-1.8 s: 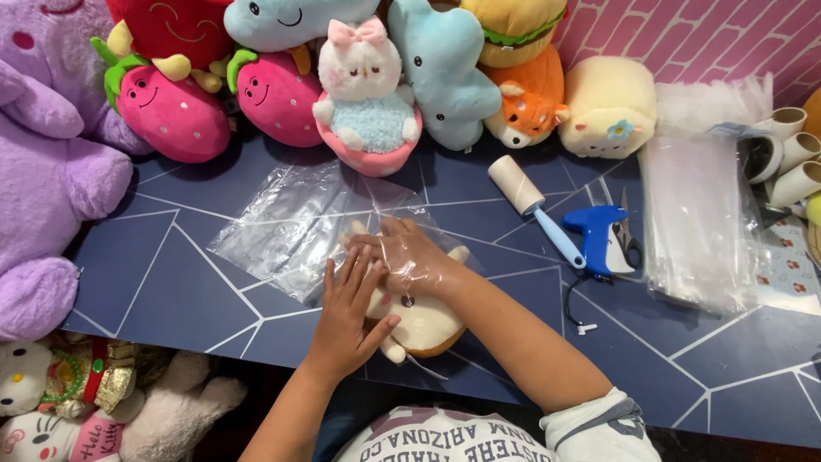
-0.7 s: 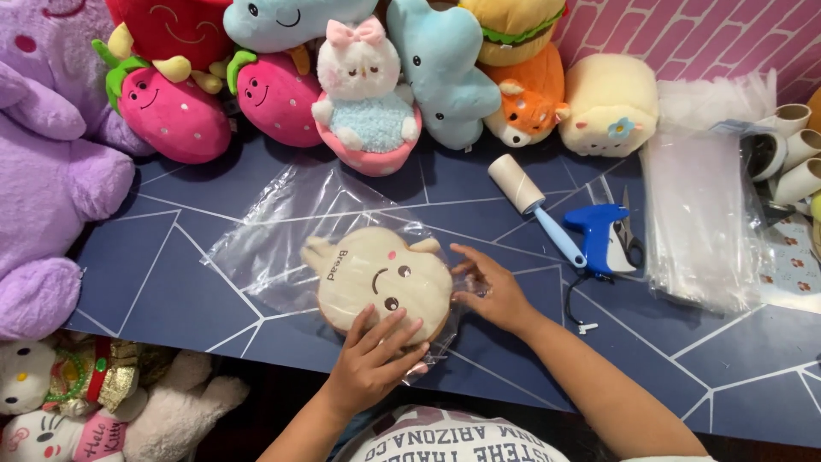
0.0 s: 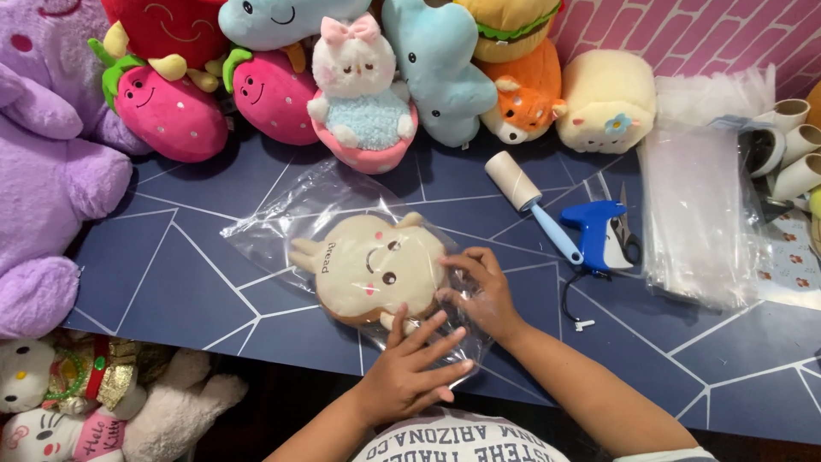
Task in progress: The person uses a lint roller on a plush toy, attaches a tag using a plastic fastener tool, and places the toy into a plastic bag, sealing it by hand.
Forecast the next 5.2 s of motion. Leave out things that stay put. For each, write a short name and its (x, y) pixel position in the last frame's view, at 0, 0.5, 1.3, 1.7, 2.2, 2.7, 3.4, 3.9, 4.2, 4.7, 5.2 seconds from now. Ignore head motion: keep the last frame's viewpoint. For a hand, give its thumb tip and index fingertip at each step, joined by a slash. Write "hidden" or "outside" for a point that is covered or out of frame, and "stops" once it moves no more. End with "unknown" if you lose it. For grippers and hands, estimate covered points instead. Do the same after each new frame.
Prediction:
bread slice plush toy: (378, 269) (382, 273) (382, 271) (372, 267) (358, 263) (361, 273) (352, 296) (361, 305) (397, 263) (412, 229) (412, 237)
clear plastic bag: (362, 267) (375, 279) (390, 289) (394, 295) (426, 286) (417, 272) (402, 276) (399, 273) (427, 206) (430, 310) (424, 304)
left hand: (453, 394)/(473, 364) (353, 313)/(368, 281) (320, 319)/(346, 283) (367, 317)/(368, 316) (395, 346)/(376, 280) (362, 288)/(360, 238) (328, 258)/(316, 221) (354, 246)/(354, 236) (353, 234)/(350, 199) (373, 286)/(364, 254) (356, 368)/(379, 360)
right hand: (437, 293)/(443, 262) (446, 314)/(436, 254) (433, 314)/(438, 269) (433, 294)/(429, 268) (512, 236)/(515, 223) (497, 341)/(504, 307) (485, 310)/(493, 322) (463, 286)/(454, 282) (504, 219)/(511, 207) (502, 301)/(491, 293) (511, 377)/(496, 363)

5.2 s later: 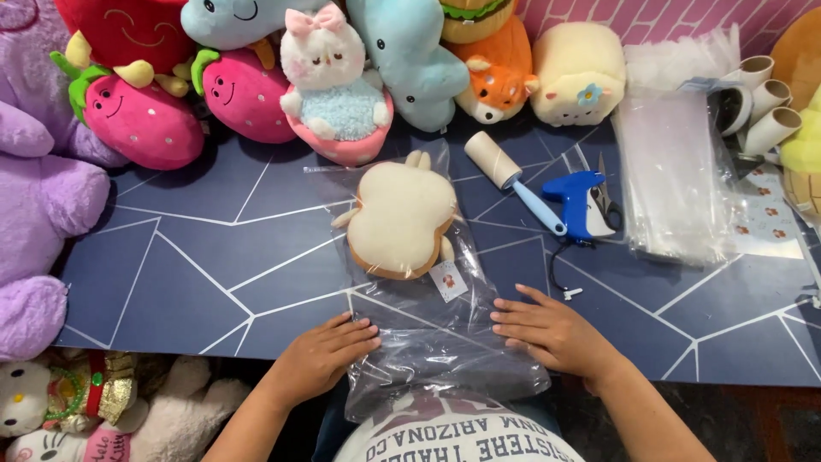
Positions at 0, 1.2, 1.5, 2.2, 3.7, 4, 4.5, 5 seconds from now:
clear plastic bag: (417, 282) (416, 276) (415, 275) (411, 276) (406, 259) (404, 256) (402, 248) (402, 242)
left hand: (356, 351)/(378, 341) (372, 381)/(392, 361) (368, 373)/(377, 347) (363, 394)/(369, 365) (346, 341)/(358, 347) (353, 348)/(364, 347) (353, 355)/(365, 338) (350, 327)/(339, 344)
right hand: (508, 344)/(492, 332) (454, 139)/(448, 117) (498, 280)/(474, 276) (492, 391)/(474, 373) (485, 317)/(477, 320) (478, 327)/(464, 324) (480, 337)/(469, 328) (476, 302)/(474, 291)

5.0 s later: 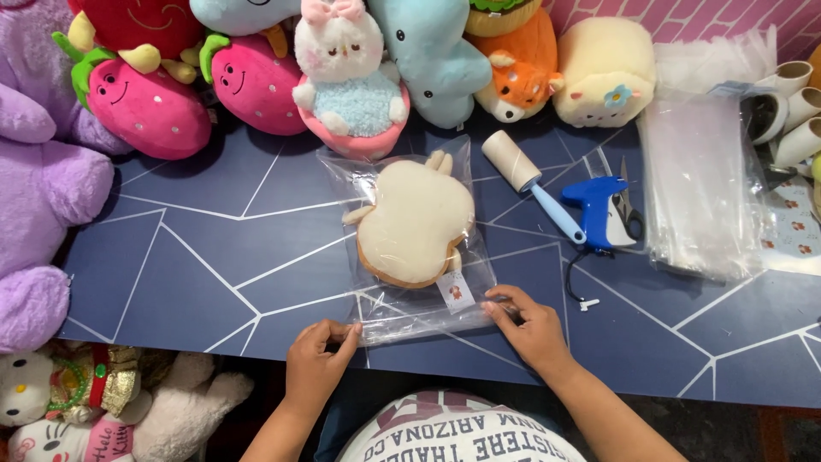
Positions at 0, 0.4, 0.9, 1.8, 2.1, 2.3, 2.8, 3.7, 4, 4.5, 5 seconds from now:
clear plastic bag: (414, 245) (414, 243) (417, 241) (417, 231) (415, 228) (415, 227) (414, 233) (418, 266) (417, 264) (418, 280) (424, 280)
left hand: (358, 331)/(347, 347) (361, 326)/(347, 338) (363, 329)/(378, 333) (372, 311)/(356, 318) (370, 309)/(389, 314) (375, 326)/(390, 317) (401, 316)/(398, 302) (412, 208)/(397, 176) (416, 212)/(397, 175) (466, 227)/(450, 162) (455, 233)/(447, 180)
right hand: (489, 309)/(487, 297) (493, 306)/(486, 299) (488, 315)/(473, 313) (474, 301)/(469, 299) (478, 298)/(464, 298) (450, 320)/(455, 295) (450, 311)/(460, 305) (418, 197)/(411, 169) (420, 198)/(414, 166) (439, 383)/(404, 333) (422, 353)/(388, 334)

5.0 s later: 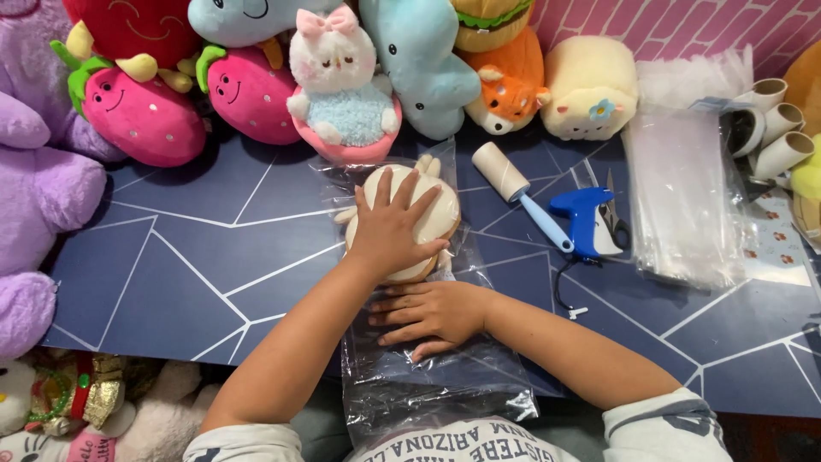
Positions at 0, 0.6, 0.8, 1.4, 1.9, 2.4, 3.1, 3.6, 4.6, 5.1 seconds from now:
clear plastic bag: (414, 289) (411, 285) (419, 289) (413, 285) (406, 263) (406, 261) (405, 259) (405, 253) (407, 249) (407, 246)
left hand: (446, 243)/(437, 191) (454, 238)/(433, 176) (397, 229)/(413, 199) (381, 403)/(381, 386) (347, 363)/(359, 358) (348, 362)/(339, 341) (372, 382)/(366, 360) (356, 368)/(356, 365) (348, 338)/(339, 340) (367, 359)/(398, 341)
right hand: (411, 362)/(377, 343) (416, 363)/(388, 358) (478, 332)/(451, 335) (505, 409)/(492, 398) (483, 380)/(478, 349) (486, 322)/(485, 305) (471, 369)/(469, 341) (482, 349)/(476, 342) (472, 315)/(485, 311) (490, 319)/(471, 312)

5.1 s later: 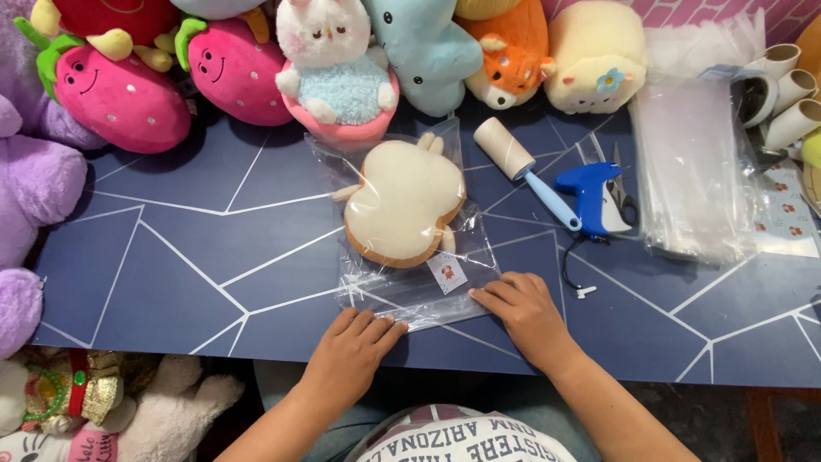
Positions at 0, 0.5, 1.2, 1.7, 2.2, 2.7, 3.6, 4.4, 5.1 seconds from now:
bread slice plush toy: (404, 201) (404, 201) (404, 201) (404, 201) (404, 201) (430, 216) (432, 228) (422, 252) (420, 277)
clear plastic bag: (408, 228) (408, 226) (409, 222) (409, 222) (409, 222) (435, 196) (442, 197) (431, 218) (433, 238)
left hand: (370, 345)/(402, 326) (410, 329)/(411, 311) (397, 308)/(380, 319) (387, 303)/(393, 305) (412, 306)/(408, 310) (404, 187)/(410, 178) (421, 117)/(420, 121) (420, 128)/(421, 127) (439, 125)/(442, 119)
right hand: (495, 301)/(475, 294) (460, 325)/(462, 300) (474, 291)/(467, 285) (475, 295)/(458, 294) (455, 304)/(453, 301) (543, 205)/(620, 134) (497, 195)/(499, 184) (460, 227)/(454, 179) (449, 218)/(443, 181)

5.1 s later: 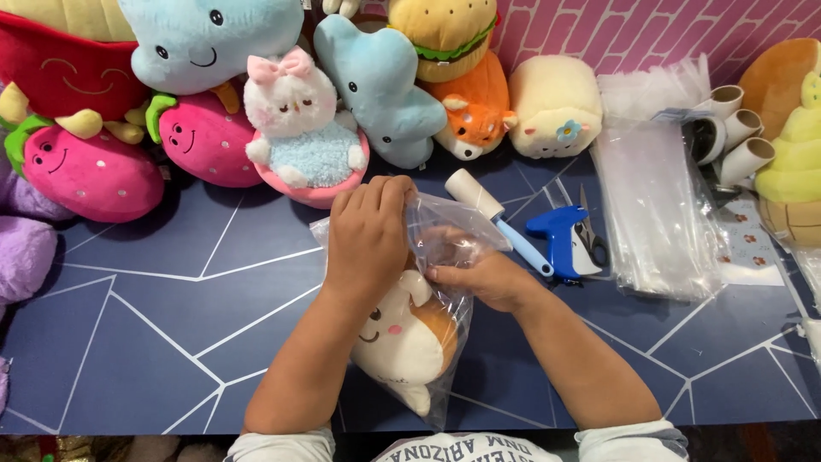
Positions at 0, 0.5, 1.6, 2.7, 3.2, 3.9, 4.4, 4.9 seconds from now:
bread slice plush toy: (400, 334) (397, 319) (403, 317) (410, 267) stops
clear plastic bag: (408, 302) (411, 286) stops
left hand: (405, 195)/(408, 188) (389, 209)/(391, 208) (397, 227)/(396, 217) (387, 406)/(383, 384) (365, 368)/(362, 373) (380, 379)/(408, 373) (405, 385)/(402, 372) (382, 376)/(382, 362)
right hand: (423, 279)/(416, 238) (488, 217)/(494, 156) (459, 236)/(480, 167) (470, 378)/(459, 354) (468, 343)/(469, 342) (480, 348)/(464, 346) (459, 381)/(462, 362) (475, 350)/(460, 349)

